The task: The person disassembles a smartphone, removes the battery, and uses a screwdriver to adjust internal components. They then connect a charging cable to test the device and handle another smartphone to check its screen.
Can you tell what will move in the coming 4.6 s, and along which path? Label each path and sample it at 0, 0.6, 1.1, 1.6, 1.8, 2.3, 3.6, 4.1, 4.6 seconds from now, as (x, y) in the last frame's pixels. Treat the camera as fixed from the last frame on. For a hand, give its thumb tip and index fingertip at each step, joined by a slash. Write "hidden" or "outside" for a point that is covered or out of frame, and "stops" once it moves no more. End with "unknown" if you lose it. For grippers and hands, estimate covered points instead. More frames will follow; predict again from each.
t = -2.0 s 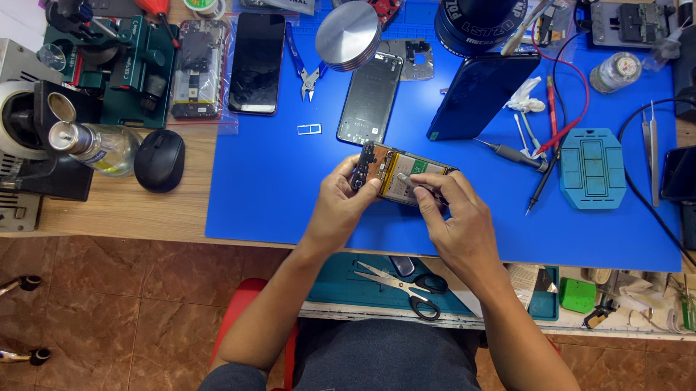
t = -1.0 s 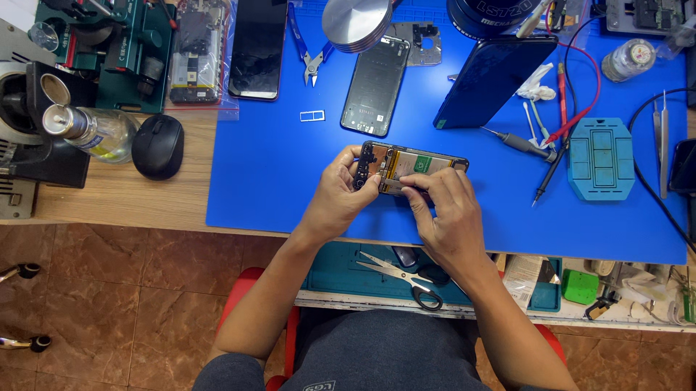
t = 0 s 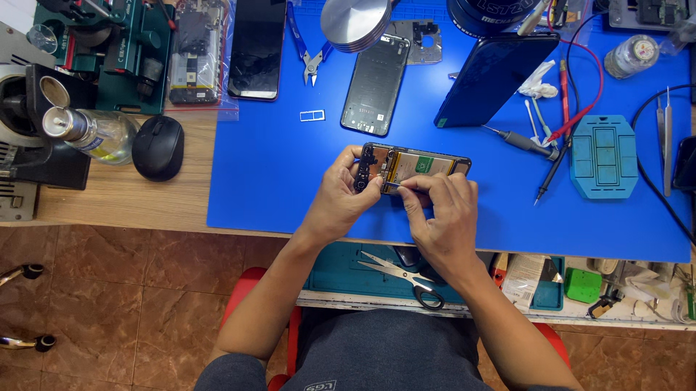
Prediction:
opened smartphone with exposed battery: (412, 172) (416, 175) (413, 169) (412, 169) (412, 168) (409, 167) (430, 164) stops
thin metal pry tool: (395, 185) (400, 186) (405, 177) (399, 179) (399, 179) (412, 176) (463, 173) (466, 178) (467, 179)
left hand: (383, 179)/(382, 156) (387, 189)/(387, 156) (388, 177)/(388, 147) (386, 178)/(387, 144) (387, 178)/(385, 140) (382, 176)/(385, 167) (382, 160)/(390, 155) (388, 176)/(402, 168) (396, 179)/(399, 172)
right hand: (399, 188)/(404, 187) (407, 191)/(411, 190) (414, 180)/(412, 175) (406, 181)/(403, 176) (406, 181)/(403, 177) (417, 178)/(416, 173) (425, 193)/(463, 150) (430, 188)/(471, 149) (431, 189)/(472, 150)

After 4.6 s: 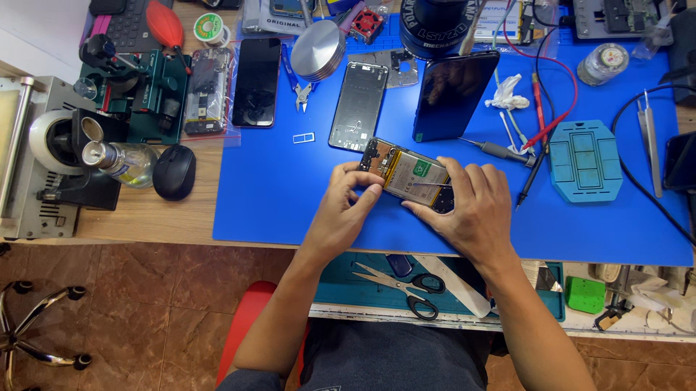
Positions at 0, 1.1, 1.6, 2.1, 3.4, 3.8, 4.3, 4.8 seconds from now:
opened smartphone with exposed battery: (410, 177) (388, 172) (389, 174) (369, 191) (381, 223) stops
black smartphone with green sticker: (454, 97) (454, 97) (454, 97) (454, 97) (454, 123) (446, 132) (438, 135) (429, 134)
beige charging cable: (472, 28) (472, 28) (472, 28) (472, 28) (472, 28) (472, 28) (472, 28) (562, 2)
left hand: (377, 190)/(381, 184) (359, 160)/(368, 144) (375, 167)/(372, 140) (364, 175)/(369, 147) (359, 154)/(396, 120) (350, 142)/(408, 146) (362, 145)/(404, 147) (362, 128)/(416, 146)
right hand: (412, 199)/(443, 160) (410, 198)/(430, 181) (407, 196)/(426, 199) (460, 141)/(497, 109) (489, 113)/(486, 115) (483, 123)/(483, 119) (533, 119)/(477, 123) (500, 68)/(496, 61)

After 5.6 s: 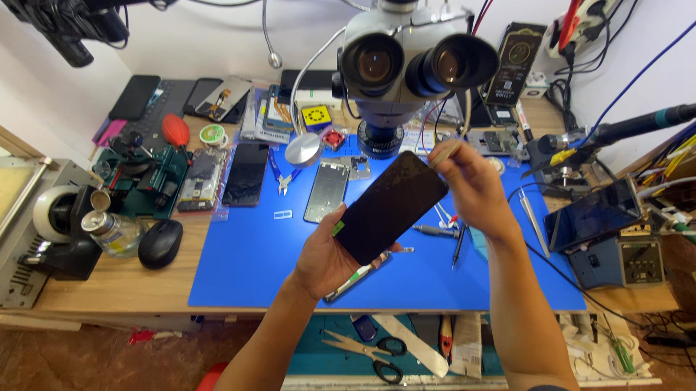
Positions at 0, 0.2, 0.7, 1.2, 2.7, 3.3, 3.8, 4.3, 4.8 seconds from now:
opened smartphone with exposed battery: (359, 275) (359, 275) (359, 275) (359, 275) (359, 275) (359, 275) (357, 256) (377, 255) (368, 234)
black smartphone with green sticker: (390, 207) (369, 211) (243, 247) (247, 251) (245, 244) (252, 244) stops
beige charging cable: (467, 122) (500, 105) (489, 141) (445, 156) (453, 103) (494, 134) (448, 172) (495, 191) (480, 182)
left hand: (342, 201)/(379, 213) (325, 212)/(366, 210) (221, 255)/(231, 247) (244, 258)/(231, 247) (259, 262)/(216, 244) (295, 258)/(280, 237) (367, 276)/(344, 243) (383, 288)/(359, 235) (381, 265)/(351, 223)
right hand: (439, 160)/(430, 157) (475, 134)/(471, 142) (550, 299)/(549, 297) (411, 211)/(413, 218) (430, 137)/(412, 121) (483, 154)/(497, 156) (420, 238)/(417, 240) (420, 244)/(411, 233) (418, 238)/(411, 235)

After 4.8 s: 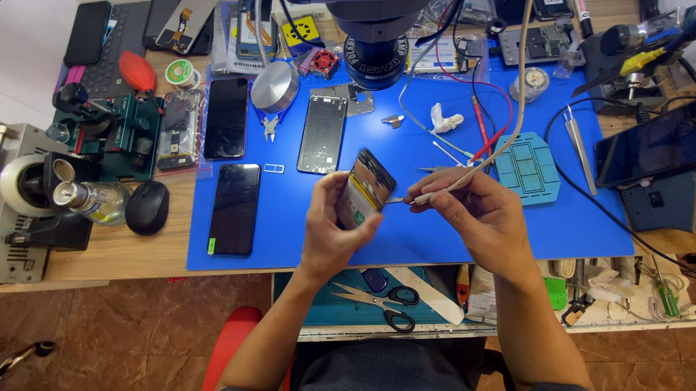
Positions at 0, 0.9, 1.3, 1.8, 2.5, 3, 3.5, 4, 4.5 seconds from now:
opened smartphone with exposed battery: (364, 193) (356, 172) (359, 173) (338, 170) (349, 174) (331, 170) (335, 174) (383, 172) (384, 174)
beige charging cable: (519, 122) (516, 118) (520, 119) (524, 115) (522, 153) (512, 151) (499, 175) (443, 34) (443, 34)
left hand: (386, 224)/(349, 174) (347, 169)/(349, 151) (346, 162)/(351, 148) (329, 168)/(334, 150) (336, 161)/(347, 151) (322, 166)/(317, 144) (329, 171)/(328, 146) (317, 186)/(340, 168) (321, 185)/(344, 169)
right hand: (429, 196)/(419, 191) (407, 188)/(412, 178) (401, 186)/(407, 179) (405, 182)/(409, 175) (402, 190)/(398, 182) (405, 185)/(400, 180) (382, 208)/(402, 161) (427, 173)/(419, 177) (429, 173)/(418, 173)

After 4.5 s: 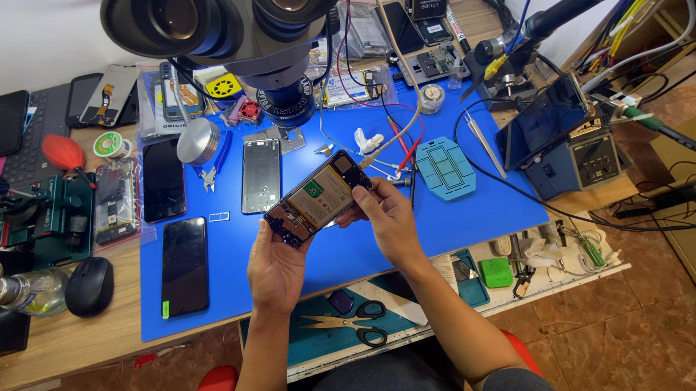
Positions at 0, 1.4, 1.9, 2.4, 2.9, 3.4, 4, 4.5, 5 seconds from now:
opened smartphone with exposed battery: (318, 199) (325, 182) (318, 174) (313, 168) (320, 181) (317, 171) (302, 180) stops
left hand: (263, 222)/(282, 202) (272, 226)/(275, 202) (266, 235)/(272, 218) (268, 234)/(277, 220) (295, 232)/(285, 204) (323, 206)/(310, 189) (299, 212)/(296, 198) (296, 212)/(289, 199) (289, 212)/(285, 201)
right hand: (358, 189)/(350, 191) (358, 171)/(349, 167) (330, 156)/(331, 158) (326, 147)/(325, 151) (340, 146)/(337, 156) (352, 145)/(349, 155) (341, 163)/(334, 173) (349, 164)/(343, 168) (345, 166)/(338, 168)

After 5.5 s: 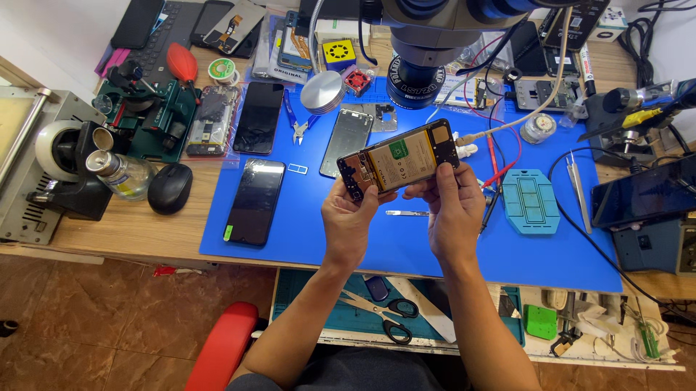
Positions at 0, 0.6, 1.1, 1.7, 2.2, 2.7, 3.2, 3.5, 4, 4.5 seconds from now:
opened smartphone with exposed battery: (398, 161) (391, 165) (390, 168) (394, 170) (394, 171) (397, 176) (404, 168) (415, 183) (410, 177) (419, 152)
left hand: (378, 186)/(372, 171) (371, 188)/(365, 165) (373, 191)/(364, 164) (376, 194)/(368, 171) (376, 193)/(368, 171) (381, 198)/(377, 178) (376, 195)/(374, 178) (368, 194)/(386, 195) (411, 216)/(368, 169) (385, 206)/(363, 169)
right hand: (445, 170)/(434, 168) (437, 168)/(428, 173) (437, 174)/(424, 176) (439, 176)/(428, 177) (438, 175)/(426, 172) (443, 176)/(433, 183) (451, 173)/(441, 171) (453, 169)/(439, 161) (423, 177)/(425, 159) (427, 149)/(427, 142)

